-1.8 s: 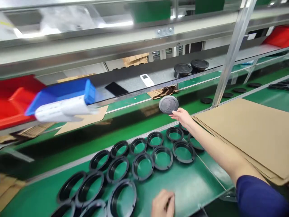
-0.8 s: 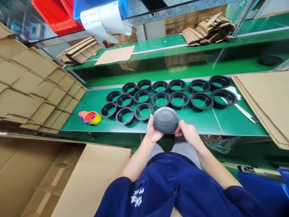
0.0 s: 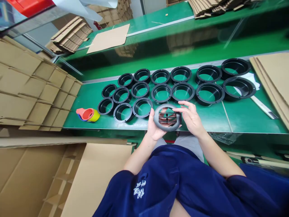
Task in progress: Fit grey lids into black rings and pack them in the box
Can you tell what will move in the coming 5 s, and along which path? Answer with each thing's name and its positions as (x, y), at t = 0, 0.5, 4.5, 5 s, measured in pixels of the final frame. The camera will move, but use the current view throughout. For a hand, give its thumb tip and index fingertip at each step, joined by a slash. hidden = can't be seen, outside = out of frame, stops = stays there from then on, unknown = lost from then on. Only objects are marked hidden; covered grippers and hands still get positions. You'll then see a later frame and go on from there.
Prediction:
grey round lid: outside outside outside (277, 29)
left hand: (153, 108)/(169, 108) (157, 112)/(172, 113) unknown
right hand: (183, 113)/(173, 111) (165, 136)/(164, 114) (260, 25)/(252, 32) (287, 25)/(280, 29)

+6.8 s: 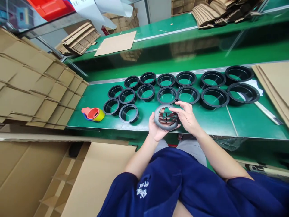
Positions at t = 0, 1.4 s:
grey round lid: (166, 118) (133, 118)
left hand: (154, 111)/(166, 109) (121, 132)/(122, 128)
right hand: (177, 115)/(168, 111) (136, 128)/(131, 113)

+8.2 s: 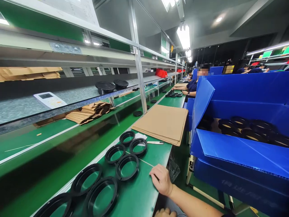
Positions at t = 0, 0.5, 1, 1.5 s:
right hand: (153, 175)/(151, 178) (153, 175)/(150, 178) (147, 153)/(144, 155) (156, 142)/(155, 141)

